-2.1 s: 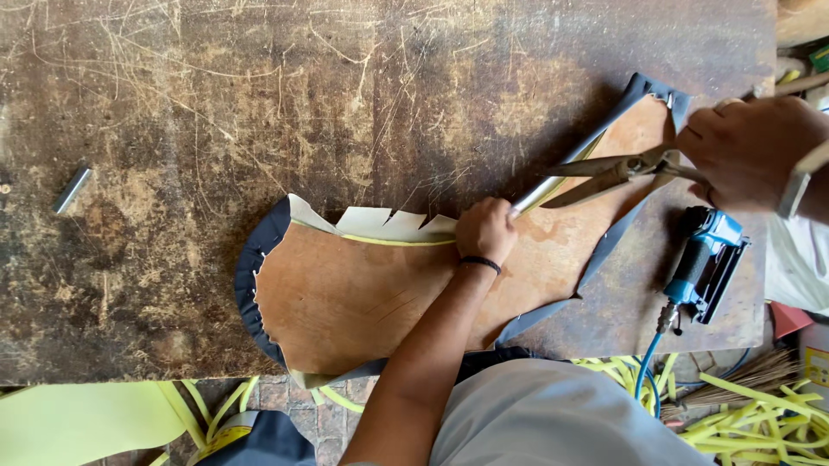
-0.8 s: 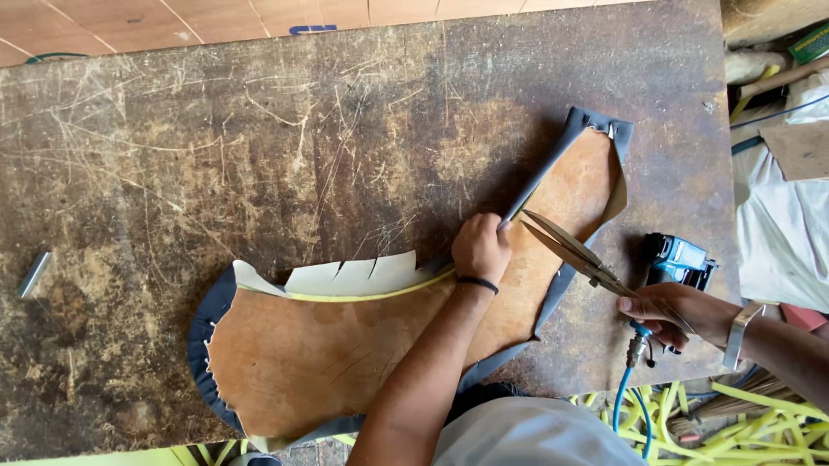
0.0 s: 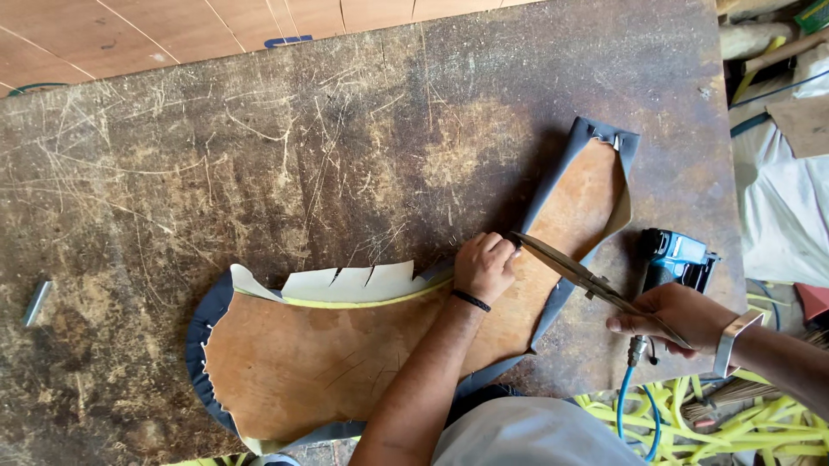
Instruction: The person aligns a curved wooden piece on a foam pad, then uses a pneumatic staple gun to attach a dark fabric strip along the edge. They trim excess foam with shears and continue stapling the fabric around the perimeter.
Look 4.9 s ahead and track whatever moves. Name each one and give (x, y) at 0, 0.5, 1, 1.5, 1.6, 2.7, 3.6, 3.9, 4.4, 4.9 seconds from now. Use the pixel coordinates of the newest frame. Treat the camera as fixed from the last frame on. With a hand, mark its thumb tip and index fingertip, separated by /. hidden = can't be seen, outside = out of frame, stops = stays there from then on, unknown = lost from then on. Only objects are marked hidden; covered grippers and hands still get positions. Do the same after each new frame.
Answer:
curved wooden panel with dark fabric edging: (434, 326) (435, 317) (453, 320) (441, 322) (433, 325) (403, 360) (345, 294) (354, 278) (345, 269) (347, 266)
large metal shears: (593, 285) (629, 257) (635, 237) (682, 156) (668, 149) hidden (627, 151) stops
blue pneumatic staple gun: (674, 269) (674, 269) (674, 269) (674, 269) (674, 269) (674, 269) (674, 269) (674, 269) (571, 283) (442, 300)
left hand: (510, 252)/(508, 254) (532, 215)/(514, 207) (537, 221)/(535, 224) (467, 254)/(455, 239) (388, 281)/(378, 267) (197, 445)/(200, 429) (347, 288)/(326, 234) (353, 282)/(326, 223) (327, 286)/(306, 214) (329, 285)/(308, 213)
right hand: (610, 326)/(633, 337) (648, 292)/(684, 318) (641, 286)/(667, 297) (659, 195)/(671, 215) (643, 191)/(656, 200) (385, 357)/(370, 312) (351, 294)/(333, 291) (373, 294)/(371, 283) unknown

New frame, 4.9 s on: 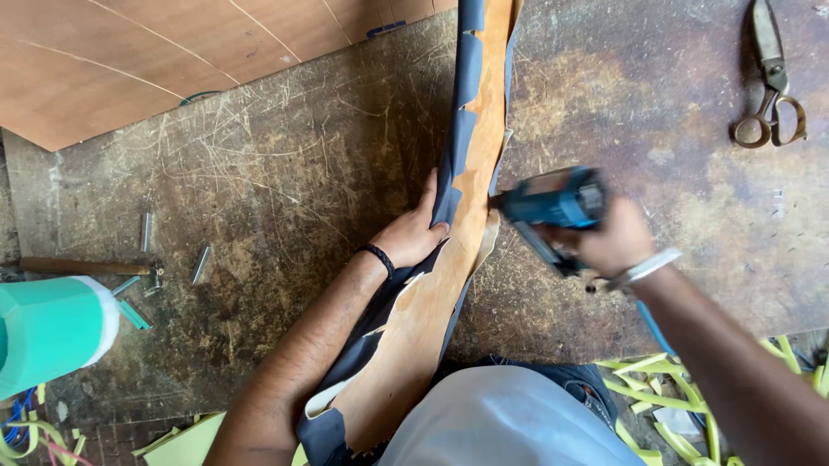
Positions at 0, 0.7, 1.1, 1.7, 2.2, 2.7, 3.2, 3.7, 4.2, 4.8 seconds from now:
curved wooden panel with dark fabric edging: (464, 207) (465, 212) (473, 190) (477, 182) (465, 192) (465, 192) (465, 192) (465, 192) (454, 196) (537, 222)
blue pneumatic staple gun: (560, 217) (542, 234) (669, 217) (730, 270) (759, 313) (768, 298) (735, 277) (662, 258) (666, 249) (651, 264)
short strip of staples: hidden hidden (525, 240) (525, 240) (525, 240) (644, 258) hidden hidden hidden hidden
left hand: (448, 227)/(429, 165) (447, 245)/(431, 169) (445, 217)/(437, 149) (430, 239)/(433, 200) (490, 252)/(493, 228) (637, 270)/(653, 243) (634, 291)/(638, 265) (558, 241)/(584, 271) (382, 302)/(367, 283) (490, 346)/(502, 272)
right hand: (555, 231)/(570, 212) (519, 245)/(545, 234) (658, 197)/(643, 193) (756, 264)/(717, 256) (783, 306)/(743, 289) (775, 296)/(728, 276) (745, 267)/(707, 249) (656, 241)/(610, 227) (630, 267)/(652, 225) (534, 222)/(513, 247)

